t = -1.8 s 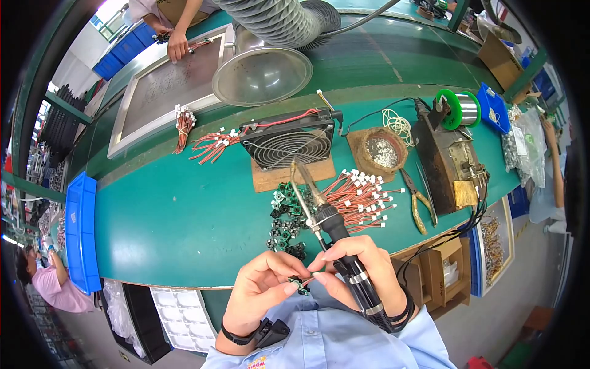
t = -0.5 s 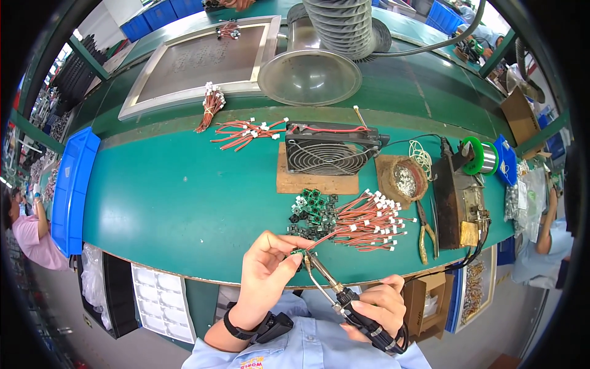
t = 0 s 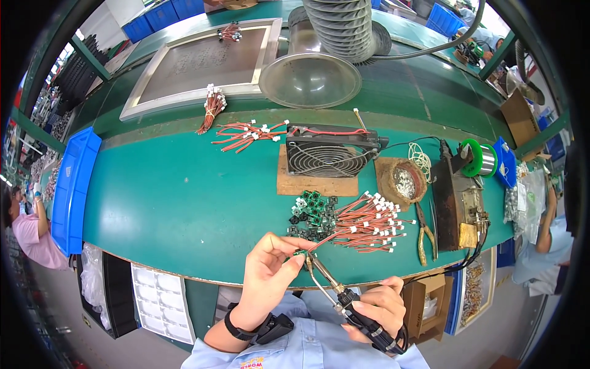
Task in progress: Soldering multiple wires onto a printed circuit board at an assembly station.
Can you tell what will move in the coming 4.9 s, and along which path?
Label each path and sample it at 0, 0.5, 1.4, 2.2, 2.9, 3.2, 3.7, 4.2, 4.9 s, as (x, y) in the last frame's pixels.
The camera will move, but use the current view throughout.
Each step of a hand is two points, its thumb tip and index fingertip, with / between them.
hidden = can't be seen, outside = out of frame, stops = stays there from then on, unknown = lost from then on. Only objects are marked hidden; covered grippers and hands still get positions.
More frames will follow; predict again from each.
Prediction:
black soldering iron with solder feed tube: (354, 308) (354, 308) (351, 310) (418, 243) (356, 312) (355, 312) (355, 309) (412, 241) (389, 252)
small green circuit board: (302, 257) (302, 257) (300, 256) (303, 266) (300, 260) (301, 259) (302, 258) (305, 265) (266, 257)
red and black wire with white connector: (328, 238) (328, 238) (327, 237) (338, 251) (331, 241) (333, 241) (333, 239) (340, 250) (288, 231)
right hand: (341, 325)/(353, 305) (341, 325)/(354, 304) (340, 323)/(348, 308) (402, 242)/(421, 225) (340, 336)/(354, 310) (342, 330)/(353, 311) (342, 335)/(354, 309) (404, 241)/(419, 226) (376, 263)/(378, 254)

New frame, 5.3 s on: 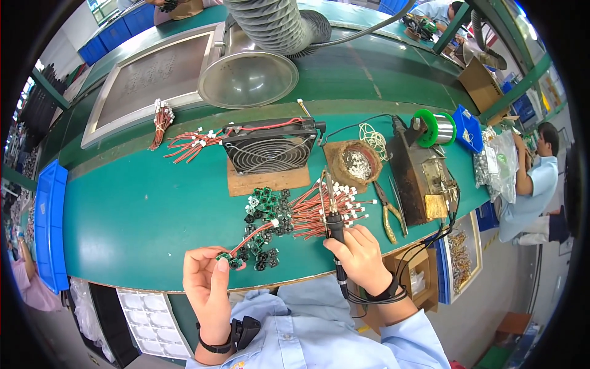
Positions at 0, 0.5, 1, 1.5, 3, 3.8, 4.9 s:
black soldering iron with solder feed tube: (336, 235) (373, 224) (333, 233) (333, 238) hidden (308, 250) (309, 246)
small green circuit board: (230, 260) (251, 263) (272, 261) (264, 260) (266, 271) stops
red and black wire with white connector: (253, 234) (262, 245) (294, 253) (292, 248) (282, 269) stops
red and black wire with white connector: hidden (341, 235) (296, 262) (299, 270) hidden (296, 274) (297, 274)
left hand: (221, 260)/(220, 254) (247, 269)/(235, 254) (274, 270)/(268, 250) (262, 263)/(262, 246) (253, 272)/(273, 255) stops
right hand: (338, 247)/(332, 241) (338, 242)/(367, 227) (300, 265)/(323, 240) (298, 274)/(326, 249) unknown

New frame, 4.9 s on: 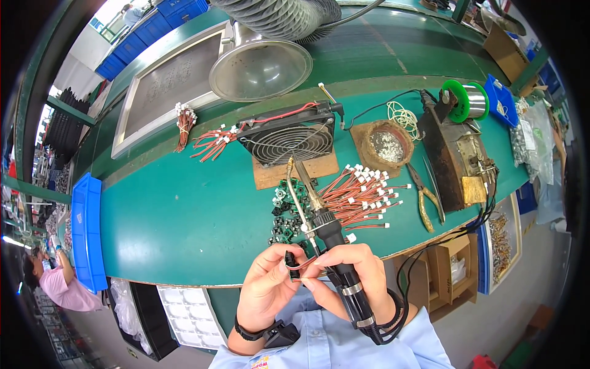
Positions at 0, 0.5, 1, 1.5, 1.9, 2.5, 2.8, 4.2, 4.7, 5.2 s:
black soldering iron with solder feed tube: (332, 240) (331, 240) (329, 242) (362, 223) (361, 285) (351, 290) (352, 289) (350, 293) (406, 249) (373, 286)
small green circuit board: (292, 266) (292, 267) (294, 271) (294, 264) (271, 237) (276, 239) stops
red and black wire with white connector: (308, 262) (307, 264) (309, 274) (316, 249) (281, 211) (278, 213) (280, 213) (280, 213) (290, 222) (286, 215)
red and black wire with white connector: (319, 269) (318, 270) (318, 273) (322, 268) (304, 222) (300, 220) (302, 220) (304, 221) (314, 233) (306, 225)
left hand: (278, 267)/(294, 250) (279, 267)/(293, 253) (288, 271)/(298, 257) (289, 261)/(293, 256) (269, 239)/(269, 235) (275, 243)/(271, 238) (275, 243)/(272, 239) (275, 243)/(271, 240) (266, 242)/(270, 240) (271, 243)/(275, 238)
right hand: (307, 279)/(324, 258) (307, 283)/(323, 260) (314, 281)/(319, 262) (333, 254)/(354, 225) (348, 306)/(365, 270) (341, 308)/(345, 288) (341, 309)/(347, 288) (341, 310)/(346, 293) (379, 266)/(400, 236) (364, 304)/(384, 279)

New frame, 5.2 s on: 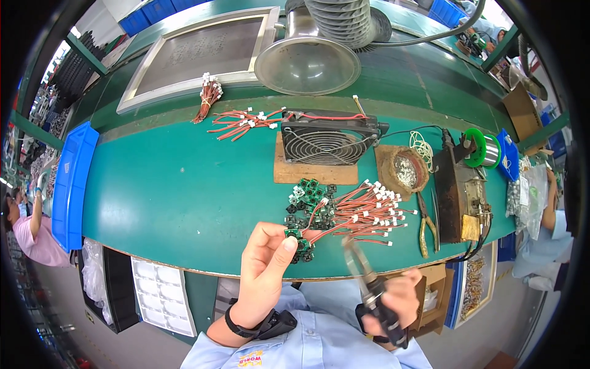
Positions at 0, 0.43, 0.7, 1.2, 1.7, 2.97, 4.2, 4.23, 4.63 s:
black soldering iron with solder feed tube: (375, 297) (356, 305) (357, 303) (358, 304) (416, 243) (358, 307) (400, 245) (397, 245) (374, 241)
small green circuit board: (296, 238) (297, 239) (298, 239) (302, 241) (296, 243) (297, 241) (188, 225) (185, 223) (193, 212)
red and black wire with white connector: (313, 215) (311, 214) (311, 214) (312, 212) (324, 224) (313, 215) (211, 219) (206, 218) (212, 210)
red and black wire with white connector: (331, 229) (332, 228) (333, 228) (335, 228) (345, 245) (337, 231) (215, 226) (211, 224) (215, 218)
red and black wire with white connector: (372, 241) (372, 241) (372, 241) (372, 241) (372, 241) (372, 241) (372, 241) (372, 241) (362, 254)
right hand: (362, 313)/(388, 291) (339, 321)/(355, 306) (340, 319)/(355, 303) (343, 322)/(359, 305) (408, 241)/(427, 224) (343, 328)/(358, 309) (390, 247)/(397, 241) (386, 248)/(393, 242) (369, 255)/(368, 245)

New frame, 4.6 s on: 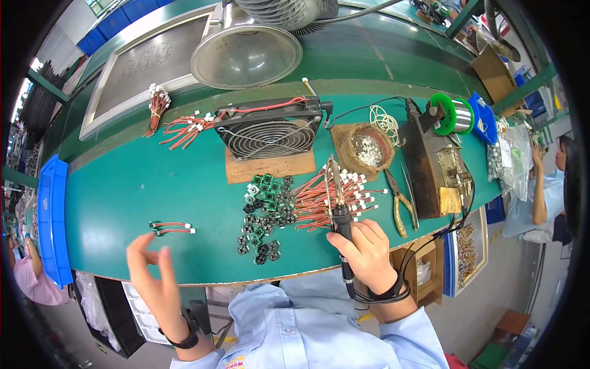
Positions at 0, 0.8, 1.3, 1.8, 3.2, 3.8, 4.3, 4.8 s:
black soldering iron with solder feed tube: (342, 229) (326, 257) (331, 256) (334, 255) (331, 261) (353, 243) (350, 234) (354, 236)
red and black wire with white connector: (328, 246) (310, 277) (312, 274) (310, 275) (313, 281) (334, 269) (330, 264) (333, 260)
left hand: (166, 250)/(153, 239) (299, 286)/(302, 281) (298, 285)/(303, 279) (298, 283)/(299, 279) (303, 288)/(306, 284) (258, 274)/(255, 260) (264, 268)/(261, 250) (261, 273)/(270, 256)
right hand: (340, 244)/(336, 235) (326, 288)/(313, 275) (327, 285)/(323, 270) (324, 288)/(318, 270) (324, 288)/(320, 274) (327, 272)/(348, 258) (324, 270)/(345, 252) (329, 265)/(350, 247)

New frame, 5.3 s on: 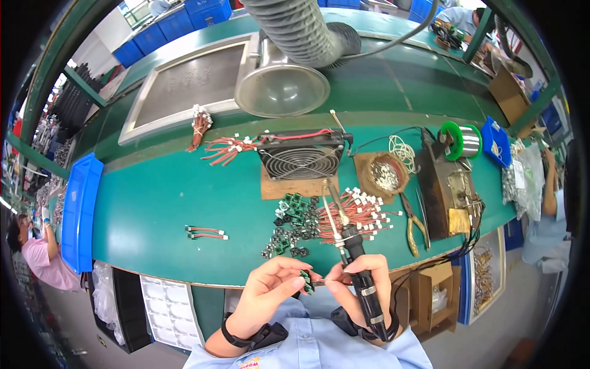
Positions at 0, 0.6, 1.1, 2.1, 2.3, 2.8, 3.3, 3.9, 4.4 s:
black soldering iron with solder feed tube: (356, 253) (341, 257) (335, 258) stops
red and black wire with white connector: (327, 281) (316, 287) stops
left hand: (303, 281)/(309, 268) (294, 285)/(306, 276) (294, 284)/(304, 275) (292, 283)/(300, 276) stops
right hand: (328, 284)/(352, 267) (313, 291)/(335, 275) (313, 292)/(328, 277) stops

